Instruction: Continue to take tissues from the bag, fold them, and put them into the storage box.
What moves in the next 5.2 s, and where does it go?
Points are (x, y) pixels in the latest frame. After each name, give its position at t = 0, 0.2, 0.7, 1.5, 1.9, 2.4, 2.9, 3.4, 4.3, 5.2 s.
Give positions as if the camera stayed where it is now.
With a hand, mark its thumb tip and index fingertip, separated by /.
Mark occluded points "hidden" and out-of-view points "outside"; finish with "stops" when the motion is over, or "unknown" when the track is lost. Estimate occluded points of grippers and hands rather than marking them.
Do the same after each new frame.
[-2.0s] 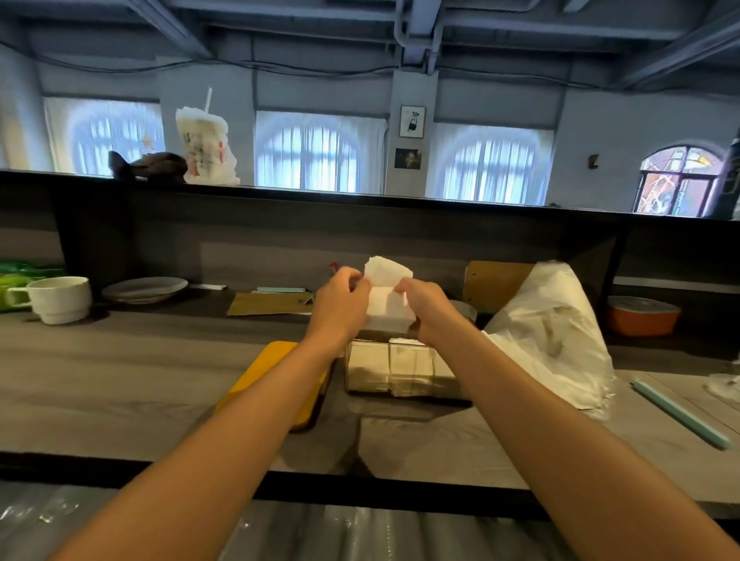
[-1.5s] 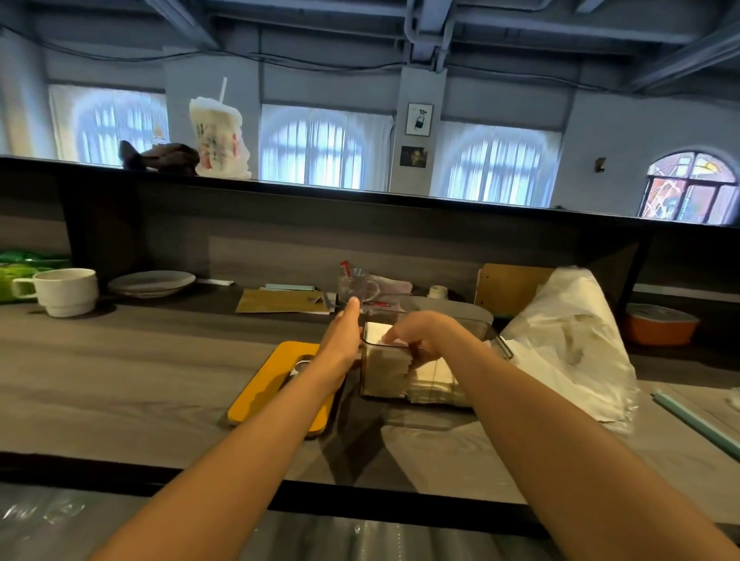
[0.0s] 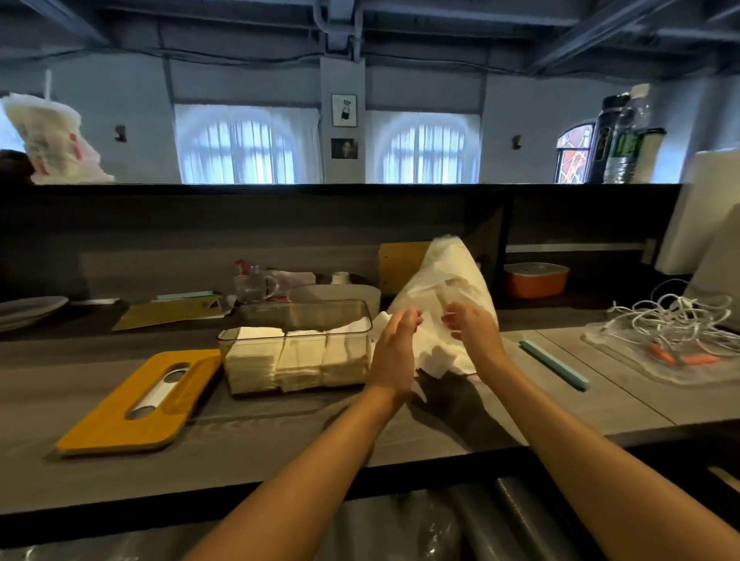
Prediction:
bunch of white tissues: (430, 349) (430, 349) (408, 337) (455, 307) (450, 316) (424, 329) (427, 326) (422, 330) (407, 329) (425, 340)
left hand: (409, 309)/(427, 310) (410, 311)/(411, 302) (376, 310)/(401, 314) (413, 368)/(419, 368) (417, 331)/(425, 337) (394, 320)/(395, 312) (393, 315)/(418, 317) (387, 326)/(406, 328) (401, 329)/(400, 324) (395, 313)/(416, 319)
right hand: (455, 302)/(441, 306) (430, 316)/(423, 304) (404, 336)/(412, 335) (457, 298)/(465, 295) (453, 299)/(461, 297) (419, 315)/(424, 316) (421, 314)/(427, 313) (432, 305)/(430, 300) (460, 293)/(458, 289) (428, 320)/(421, 304)

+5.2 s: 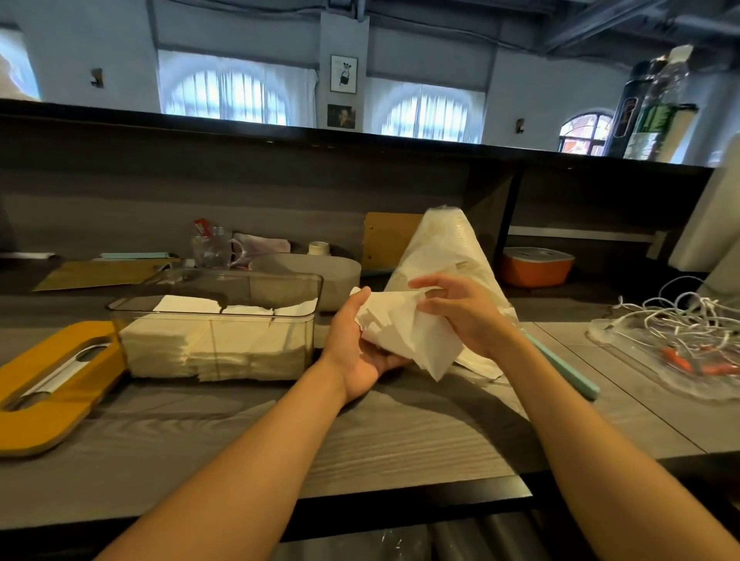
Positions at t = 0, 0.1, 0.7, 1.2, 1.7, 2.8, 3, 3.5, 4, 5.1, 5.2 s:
bunch of white tissues: (407, 327) (404, 325) (386, 306) (390, 301) (371, 300) (409, 298) (407, 310) (405, 299) (401, 302) (405, 305) (408, 306)
left hand: (373, 291)/(399, 301) (394, 303)/(403, 304) (380, 307)/(386, 297) (367, 300)/(376, 297) (367, 300)/(360, 282) (362, 290)/(379, 298) (395, 299)/(404, 300) (380, 300)/(393, 305) (389, 304)/(396, 297) (366, 292)/(383, 306) (377, 293)/(386, 305)
right hand: (414, 302)/(406, 283) (414, 297)/(407, 280) (394, 307)/(401, 296) (441, 271)/(446, 258) (387, 304)/(392, 297) (439, 269)/(447, 251) (416, 283)/(417, 266) (421, 274)/(420, 266) (407, 288)/(412, 278) (428, 280)/(434, 265) (431, 276)/(439, 260)

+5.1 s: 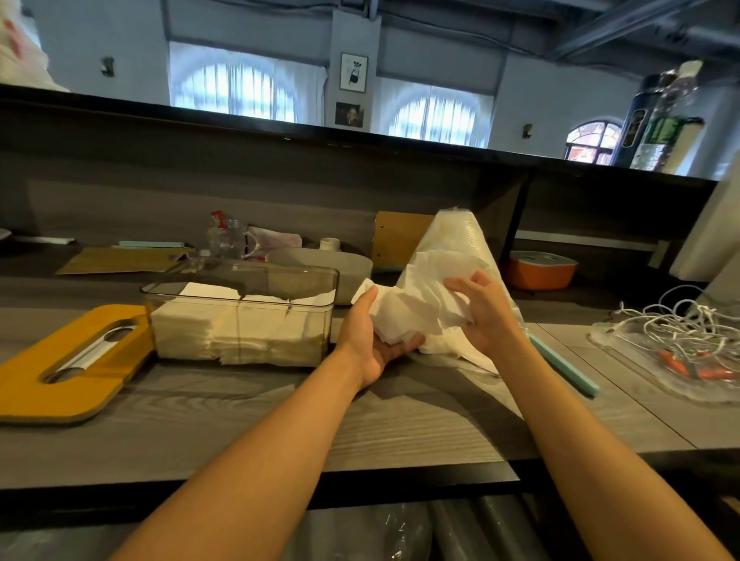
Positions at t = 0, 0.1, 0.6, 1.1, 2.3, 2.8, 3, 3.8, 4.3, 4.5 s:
bunch of white tissues: (416, 301) (419, 302) (424, 297) (426, 311) (411, 296) (422, 305) (427, 310) (425, 310) (422, 325) (419, 322)
left hand: (380, 287)/(396, 301) (390, 288)/(398, 300) (383, 303)/(384, 306) (420, 301)/(425, 306) (376, 285)/(399, 287) (370, 277)/(395, 282) (404, 289)/(423, 292) (408, 314)/(412, 300) (395, 299)/(405, 298) (393, 293)/(398, 291)
right hand: (439, 278)/(446, 263) (442, 274)/(450, 259) (464, 259)/(469, 249) (446, 273)/(453, 257) (424, 278)/(431, 268) (453, 261)/(451, 264) (432, 278)/(434, 271) (450, 269)/(457, 263) (414, 316)/(417, 288) (412, 317)/(415, 290)

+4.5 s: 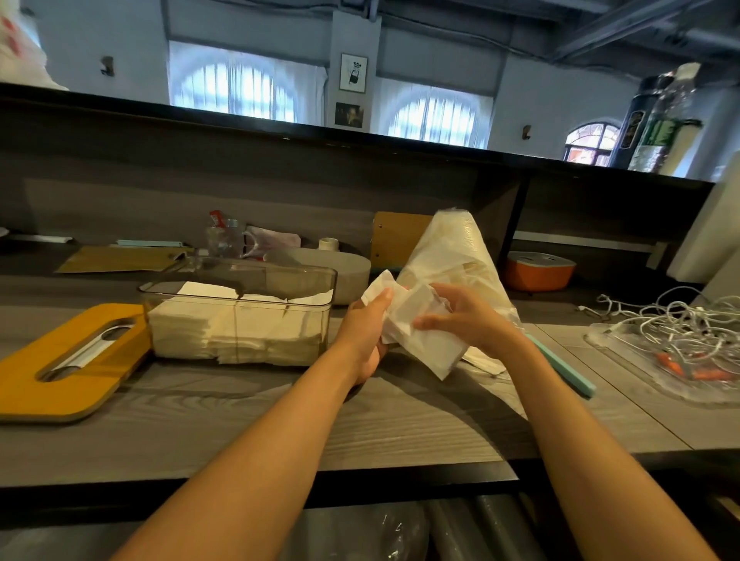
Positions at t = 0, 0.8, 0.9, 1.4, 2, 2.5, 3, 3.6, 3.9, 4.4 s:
bunch of white tissues: (416, 322) (411, 306) (410, 305) (414, 302) (422, 294) (413, 317) (410, 315) (417, 340) (413, 344) (409, 349)
left hand: (391, 293)/(395, 291) (388, 290)/(382, 288) (385, 292)/(384, 289) (396, 299)/(397, 293) (368, 279)/(412, 298) (420, 319)/(422, 310) (396, 307)/(390, 298) (400, 323)/(390, 306) (382, 299)/(382, 311) (381, 306)/(382, 309)
right hand: (409, 317)/(413, 290) (422, 294)/(430, 291) (429, 286)/(439, 281) (423, 286)/(423, 281) (429, 266)/(434, 264) (408, 288)/(416, 291) (424, 305)/(427, 291) (428, 338)/(441, 315) (436, 306)/(442, 309) (430, 311)/(423, 317)

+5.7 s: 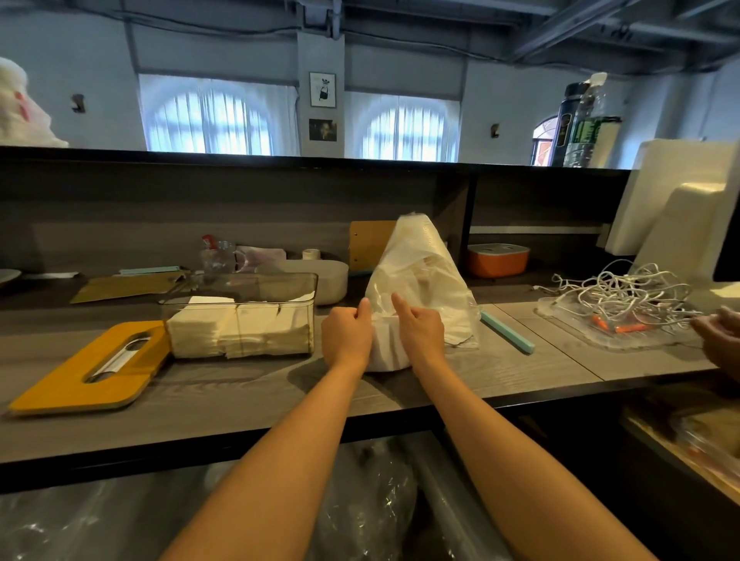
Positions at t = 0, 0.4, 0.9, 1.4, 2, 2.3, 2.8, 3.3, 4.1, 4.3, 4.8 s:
bunch of white tissues: (386, 340) (394, 322) (389, 321) (381, 312) (389, 335) (393, 335) (391, 337) (358, 309) (254, 260) (253, 256) (265, 305)
left hand: (363, 299)/(367, 331) (386, 308)/(383, 316) (387, 307)/(386, 315) (368, 303)/(356, 299) (362, 302)/(368, 310) (361, 305)/(366, 308) (369, 301)/(371, 326) (318, 260)/(323, 285) (227, 256)/(225, 247) (199, 237)/(210, 243) (173, 233)/(195, 260)
right hand: (394, 291)/(398, 326) (400, 313)/(402, 304) (405, 290)/(397, 294) (397, 315)/(406, 295) (398, 297)/(401, 299) (413, 306)/(403, 307) (402, 301)/(396, 312) (354, 310)/(349, 280) (232, 241)/(239, 256) (242, 246)/(255, 249) (250, 297)/(265, 299)

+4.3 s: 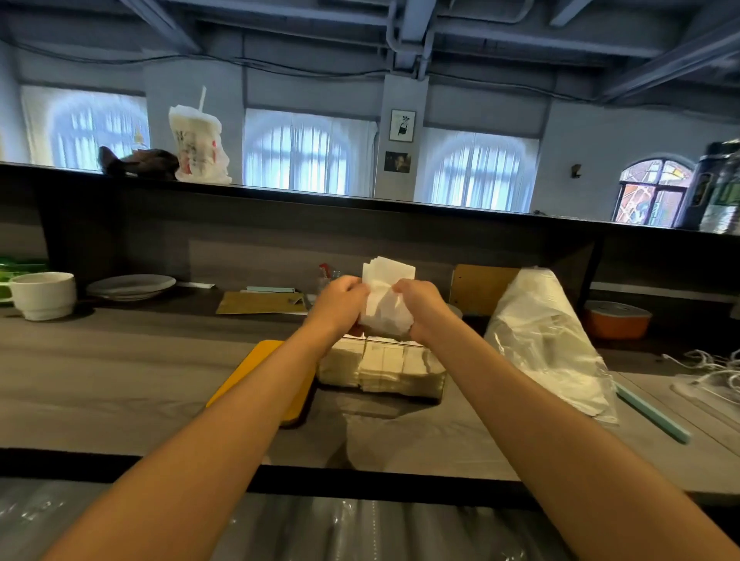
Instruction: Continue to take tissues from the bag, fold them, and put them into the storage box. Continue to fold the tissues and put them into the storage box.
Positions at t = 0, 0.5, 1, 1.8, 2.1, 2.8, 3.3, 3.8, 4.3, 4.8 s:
bunch of white tissues: (386, 296) (382, 341) (385, 339) (369, 339) stops
plastic tissue bag: (548, 341) (548, 341) (548, 341) (548, 341) (548, 341) (552, 333) (554, 331) (551, 329) (558, 310) (558, 310)
loose white tissues: hidden hidden hidden hidden hidden hidden hidden (519, 362) (530, 364) (538, 351)
left hand: (365, 281)/(368, 285) (335, 272)/(337, 294) (327, 280)/(329, 297) (409, 256)/(430, 260) (511, 320)/(534, 333) (538, 368)/(535, 382) (508, 331)/(516, 350) (494, 332)/(508, 345) (509, 325)/(507, 323) (537, 344)/(515, 334)
right hand: (393, 290)/(400, 293) (385, 335)/(393, 337) (376, 320)/(385, 322) (477, 263)/(449, 268) (578, 324)/(542, 341) (596, 364)/(566, 384) (531, 335)/(519, 338) (509, 368)/(514, 362) (544, 345)/(544, 352) (564, 326)/(546, 329)

